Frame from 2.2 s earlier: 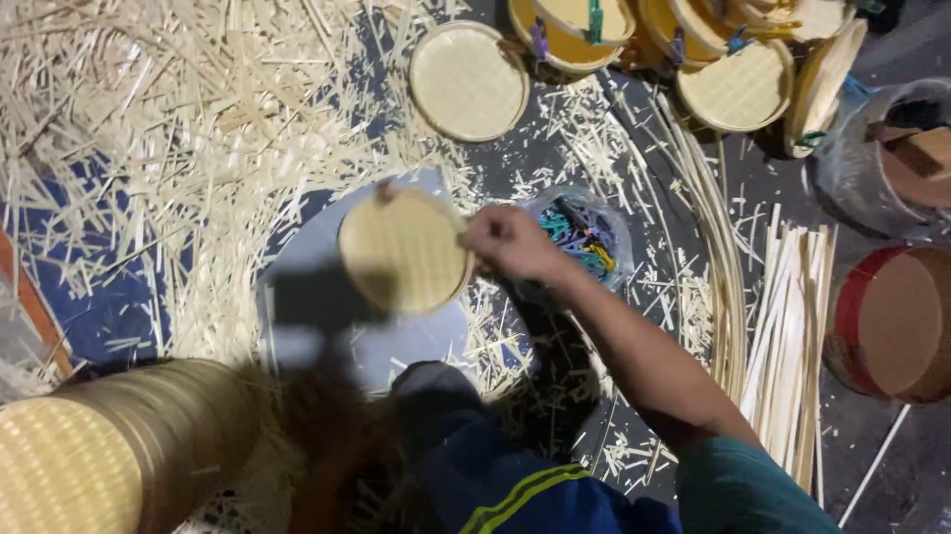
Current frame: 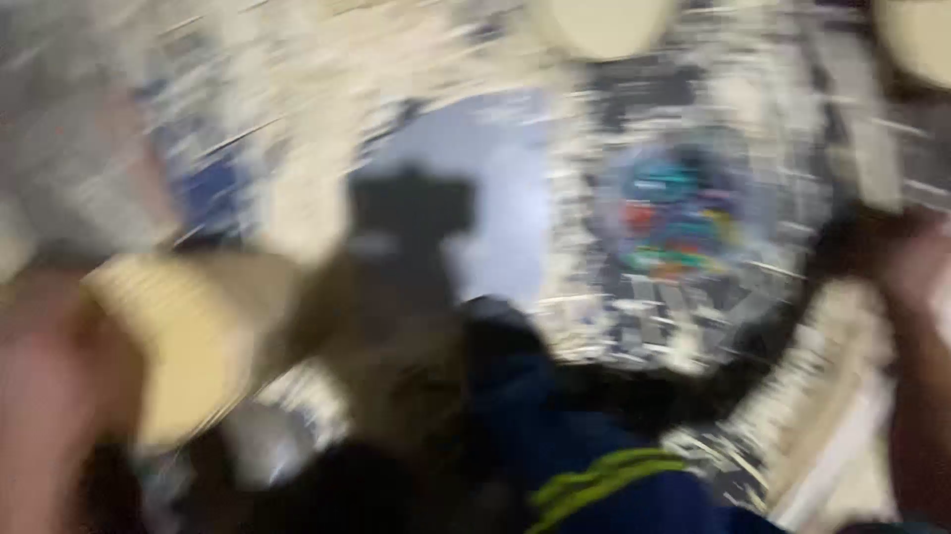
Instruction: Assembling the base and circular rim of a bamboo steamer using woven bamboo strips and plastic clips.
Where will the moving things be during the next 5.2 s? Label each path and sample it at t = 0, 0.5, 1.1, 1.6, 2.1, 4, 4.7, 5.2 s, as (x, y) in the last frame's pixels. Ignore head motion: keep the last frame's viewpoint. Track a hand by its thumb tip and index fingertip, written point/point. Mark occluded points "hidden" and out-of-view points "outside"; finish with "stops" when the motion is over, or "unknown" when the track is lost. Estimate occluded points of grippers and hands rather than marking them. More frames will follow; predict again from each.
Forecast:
round woven bamboo tray: (161, 350) (243, 389) (423, 262) (408, 237) (408, 237) hidden hidden (430, 251)
thin bamboo strip: hidden hidden (532, 85) (440, 176) (411, 197) hidden hidden (478, 186)
left hand: (107, 323)/(95, 319) (143, 360)/(139, 335) (329, 226)/(338, 219) (379, 200)/(382, 211) (402, 213)/(393, 210) unknown

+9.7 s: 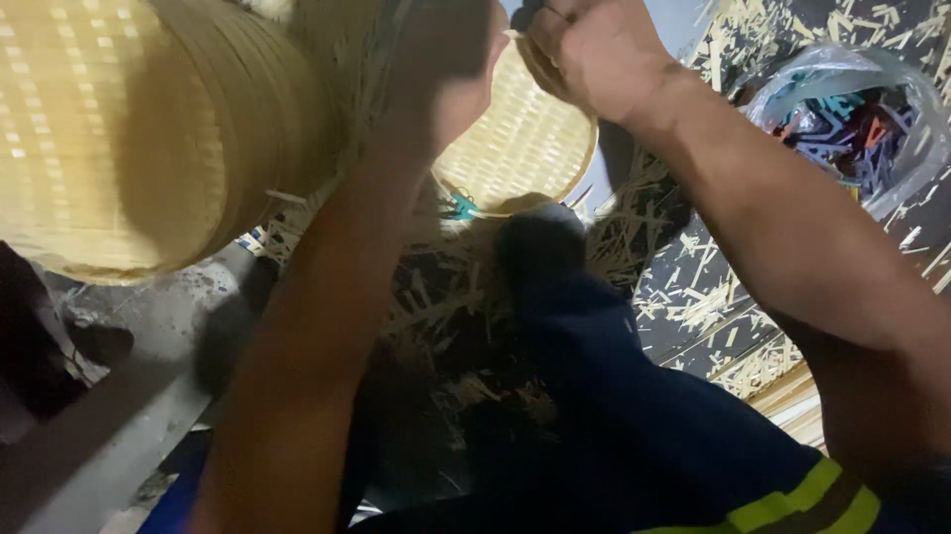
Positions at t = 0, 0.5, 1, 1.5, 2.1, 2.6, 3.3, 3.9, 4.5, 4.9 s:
round woven bamboo tray: (514, 126) (507, 123) (539, 114) (530, 108) (531, 113) (519, 122) (541, 104) stops
thin bamboo strip: (514, 34) (556, 50) (489, 28) (514, 16) (527, 22) (521, 30) (521, 12) (528, 16) (537, 22) (543, 16)
teal plastic clip: (461, 208) (457, 208) (584, 195) (583, 185) (605, 159) (606, 140) hidden hidden hidden hidden
left hand: (509, 42)/(495, 19) (498, 35)/(486, 13) (475, 96)/(434, 80) (485, 42)/(465, 25) (466, 72)/(457, 57) (506, 29)/(490, 18) (480, 71)/(467, 58) (504, 27)/(487, 0) (506, 30)/outside (491, 37)/outside
right hand: (536, 48)/(555, 39) (593, 110)/(598, 127) (531, 35)/(539, 19) (539, 37)/(544, 23) (581, 33)/(587, 28) (533, 34)/(560, 33) (552, 22)/(572, 25) (538, 45)/(543, 24) (573, 56)/(594, 13) (578, 52)/(564, 20)

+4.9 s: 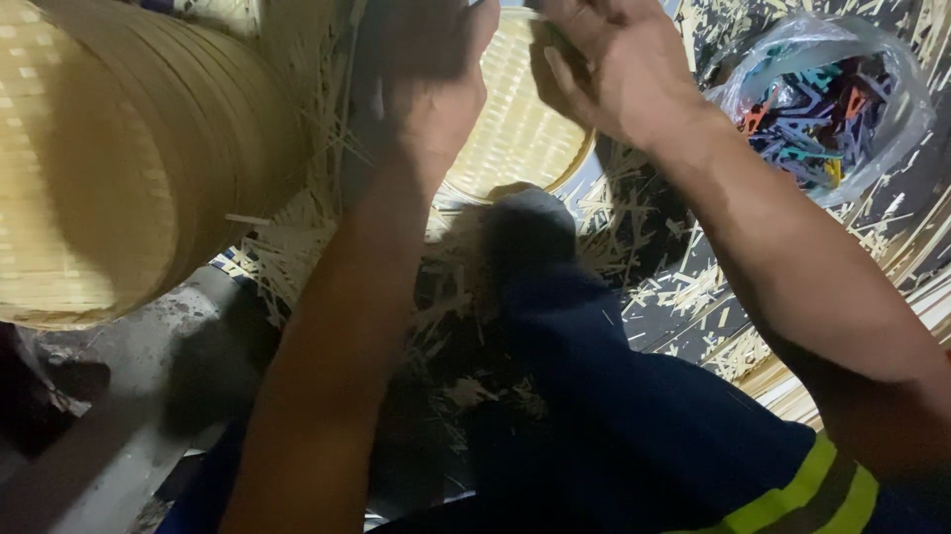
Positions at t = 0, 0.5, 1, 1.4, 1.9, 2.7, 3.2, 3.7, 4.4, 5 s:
round woven bamboo tray: (513, 104) (512, 102) (506, 102) (514, 100) (516, 103) (503, 106) (506, 98) (576, 132) (510, 94) (529, 93)
thin bamboo strip: (517, 12) (523, 7) (517, 7) (520, 6) (508, 8) (487, 15) outside (512, 75) outside (513, 2)
teal plastic clip: hidden hidden hidden (566, 21) (526, 14) (534, 19) outside (685, 141) (565, 171) (508, 199)
left hand: (464, 36)/outside (455, 41)/outside (462, 36)/outside (463, 32)/outside (462, 39)/outside (453, 189)/(405, 52) (429, 143)/(418, 60) (494, 119)/(500, 80) (414, 112)/(416, 89) (440, 74)/(442, 54)
right hand: (556, 47)/(538, 15) (568, 58)/outside (561, 60)/(542, 7) (580, 42)/outside (540, 30)/(552, 17) (564, 174)/(583, 49) (572, 160)/(589, 38) (537, 56)/(564, 75) (601, 7)/(564, 7) (542, 23)/(533, 15)

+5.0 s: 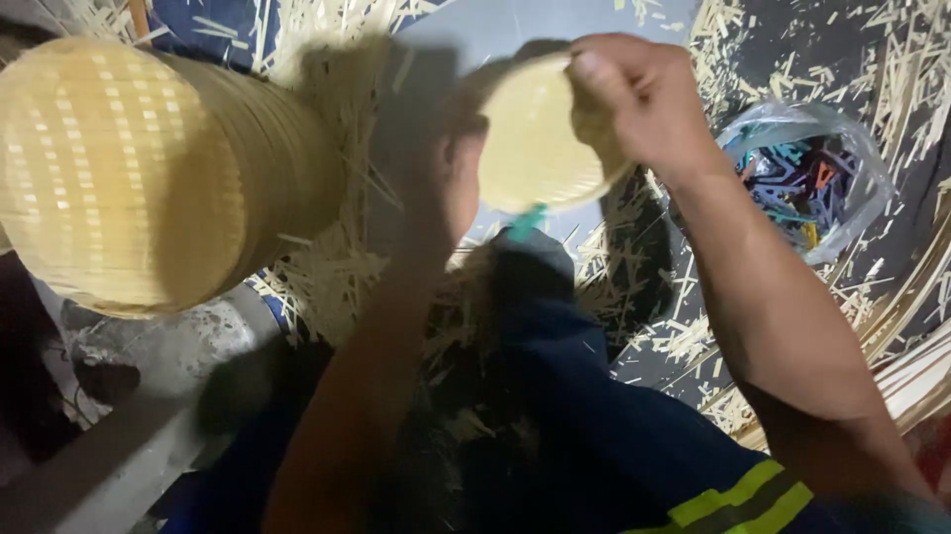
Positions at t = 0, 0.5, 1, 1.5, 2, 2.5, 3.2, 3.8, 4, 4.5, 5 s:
round woven bamboo tray: (550, 133) (548, 163) (555, 161) (545, 174) (557, 182) (570, 189) (765, 116) outside outside outside outside
thin bamboo strip: (541, 59) (538, 103) (550, 100) (537, 126) (561, 141) (565, 160) hidden hidden hidden hidden hidden
teal plastic clip: (526, 223) (475, 226) (484, 210) (508, 197) (540, 174) (584, 181) (874, 133) outside outside outside outside
left hand: (475, 113)/(477, 97) (505, 123)/(507, 104) (499, 143)/(496, 124) (520, 151)/(521, 141) (509, 180)/(517, 138) (544, 181)/(548, 154) (482, 228)/(454, 161) (485, 226)/(457, 159) (489, 227)/(459, 157) (495, 230)/(470, 154) (491, 228)/(467, 155)
right hand: (564, 77)/(556, 71) (559, 107)/(545, 102) (608, 103)/(595, 90) (569, 135)/(560, 92) (586, 153)/(575, 125) (583, 165)/(568, 155) (834, 158)/(826, 152) outside outside (950, 309)/(949, 303) (871, 306)/(873, 305)

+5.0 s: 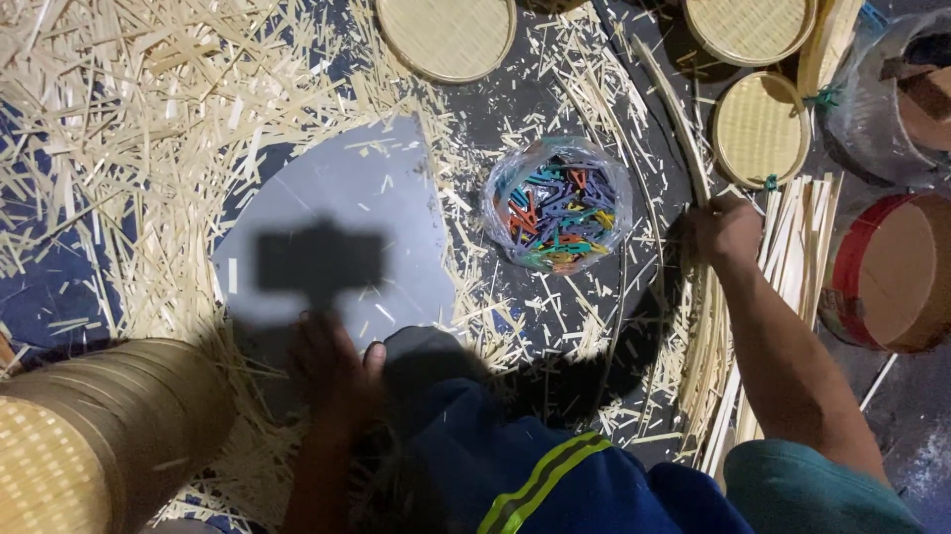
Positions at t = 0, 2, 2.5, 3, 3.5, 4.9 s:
round woven bamboo tray: (48, 472) (25, 532) (351, 273) (358, 286) (350, 283) (363, 281)
thin bamboo strip: (687, 148) hidden (415, 132) (329, 242) (316, 232) (432, 232)
left hand: (381, 348)/(325, 312) outside (276, 255)/(279, 251) (294, 256)/(291, 259) (294, 260)/(287, 255) (306, 261)/(301, 247)

